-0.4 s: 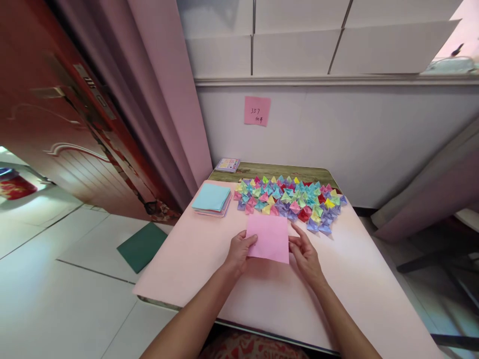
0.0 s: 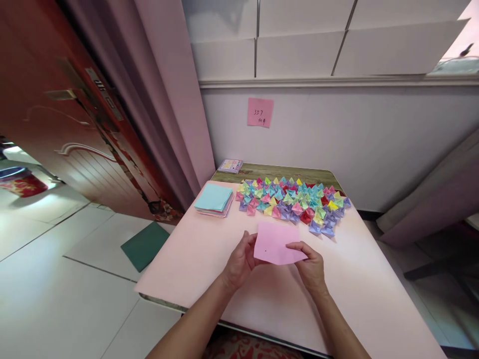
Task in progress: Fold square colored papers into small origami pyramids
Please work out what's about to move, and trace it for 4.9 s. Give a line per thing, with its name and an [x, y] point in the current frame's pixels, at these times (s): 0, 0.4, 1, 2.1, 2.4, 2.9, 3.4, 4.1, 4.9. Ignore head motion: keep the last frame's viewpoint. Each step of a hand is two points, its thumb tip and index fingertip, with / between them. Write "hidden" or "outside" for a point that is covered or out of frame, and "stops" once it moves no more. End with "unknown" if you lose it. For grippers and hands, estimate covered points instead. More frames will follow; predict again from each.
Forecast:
pink square origami paper: [278, 244] [281, 244] [277, 254] [277, 256] [277, 257] [274, 253] [277, 268] [280, 283] [287, 279]
left hand: [255, 236]/[266, 236] [278, 251]/[279, 245] [271, 255]/[273, 253] [280, 264]/[281, 257] [280, 264]/[279, 261] [279, 270]/[276, 264] [274, 272]/[270, 272] [278, 286]/[280, 260] [278, 273]/[278, 274]
right hand: [288, 251]/[287, 248] [288, 258]/[291, 250] [289, 258]/[287, 254] [297, 270]/[297, 270] [294, 271]/[301, 261] [285, 270]/[283, 272] [289, 274]/[301, 245] [294, 275]/[290, 265] [310, 267]/[299, 264]

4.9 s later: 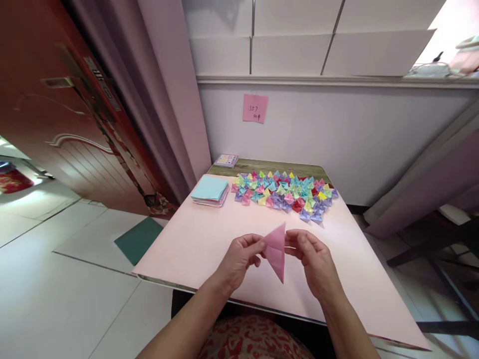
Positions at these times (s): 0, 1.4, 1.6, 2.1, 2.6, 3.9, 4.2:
pink square origami paper: [276, 250] [275, 212] [276, 211] [276, 212] [274, 212] [272, 224] [273, 225]
left hand: [268, 244]/[268, 247] [268, 203]/[268, 210] [269, 203]/[270, 210] [267, 206]/[270, 211] [266, 207]/[268, 211] [268, 203]/[274, 214] [269, 203]/[273, 217]
right hand: [296, 238]/[287, 238] [285, 207]/[279, 207] [283, 209]/[279, 206] [282, 210]/[279, 207] [282, 210]/[277, 208] [283, 221]/[275, 213] [279, 221]/[274, 216]

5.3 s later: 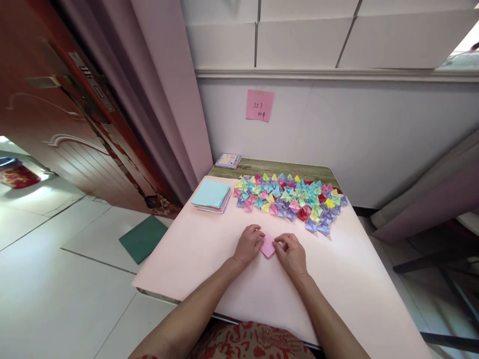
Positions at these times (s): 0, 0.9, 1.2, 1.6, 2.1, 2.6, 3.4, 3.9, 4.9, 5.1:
pink square origami paper: [267, 245] [266, 246] [268, 250] [267, 250] [263, 257] [263, 261] [265, 256] stops
left hand: [263, 242]/[267, 238] [267, 252]/[266, 245] [265, 245]/[264, 249] [262, 243]/[258, 242] [257, 250]/[259, 245] [257, 258]/[259, 248] [257, 261]/[260, 264] [258, 256]/[261, 255] [260, 277]/[269, 260] [262, 275]/[270, 260]
right hand: [277, 243]/[276, 242] [275, 243]/[276, 246] [276, 244]/[278, 250] [275, 243]/[278, 244] [271, 249]/[276, 251] [269, 258]/[275, 260] [275, 264]/[271, 263] [272, 254]/[275, 258] [267, 246]/[274, 251] [268, 247]/[275, 251]

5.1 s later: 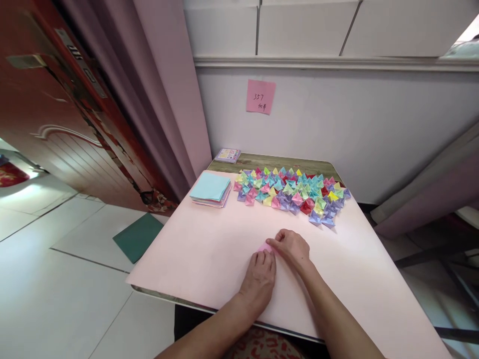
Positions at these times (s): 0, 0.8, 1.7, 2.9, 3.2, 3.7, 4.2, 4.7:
pink square origami paper: [266, 247] [268, 247] [268, 255] [283, 241] [285, 231] [289, 229] stops
left hand: [265, 269]/[274, 253] [264, 271]/[274, 254] [264, 268]/[271, 263] [279, 229]/[276, 238] [293, 240]/[287, 247] [288, 236]/[281, 236] [289, 235]/[284, 232] [292, 235]/[287, 232]
right hand: [271, 240]/[278, 245] [279, 247]/[283, 247] [274, 254]/[273, 249] [288, 235]/[288, 242] [293, 232]/[292, 238] [298, 229]/[295, 229] stops

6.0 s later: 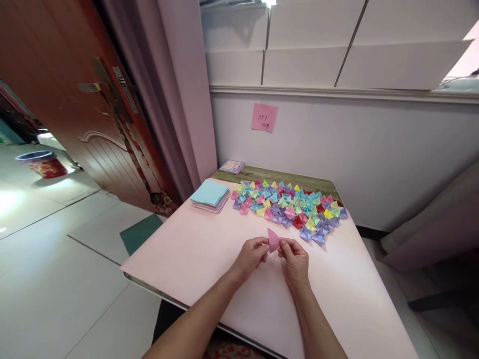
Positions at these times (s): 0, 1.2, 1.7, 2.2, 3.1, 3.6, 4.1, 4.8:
right hand: [281, 242]/[281, 242] [271, 248]/[272, 243] [272, 249]/[271, 243] [273, 254]/[268, 250] [271, 250]/[272, 237] [274, 250]/[271, 237] [270, 251]/[271, 252] [272, 247]/[272, 248]

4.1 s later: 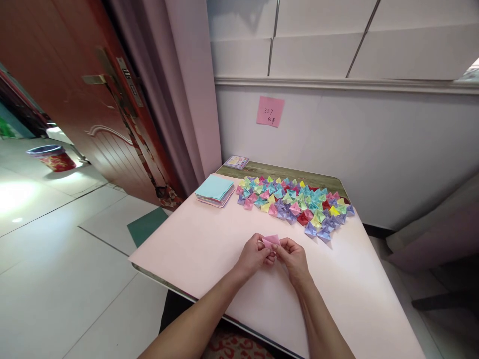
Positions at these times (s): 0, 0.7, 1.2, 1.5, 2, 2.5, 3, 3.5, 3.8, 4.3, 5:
pink square origami paper: [272, 241] [273, 236] [273, 238] [274, 236] [274, 237] [275, 237] [272, 246] [272, 242] [272, 244] [269, 254] [273, 241]
left hand: [277, 248]/[270, 246] [273, 240]/[271, 239] [273, 240]/[272, 241] [272, 235]/[270, 238] [272, 237]/[267, 237] [272, 237]/[273, 236] [270, 242]/[268, 234] [279, 246]/[274, 254] [277, 248]/[272, 255] [272, 242]/[267, 250] [272, 239]/[269, 243]
right hand: [275, 246]/[275, 248] [277, 243]/[276, 243] [279, 241]/[276, 242] [278, 241]/[279, 239] [278, 241]/[281, 243] [281, 239]/[281, 238] [275, 243]/[274, 242] [279, 241]/[277, 245] [276, 244]/[276, 248] [273, 247]/[273, 252] [278, 241]/[277, 243]

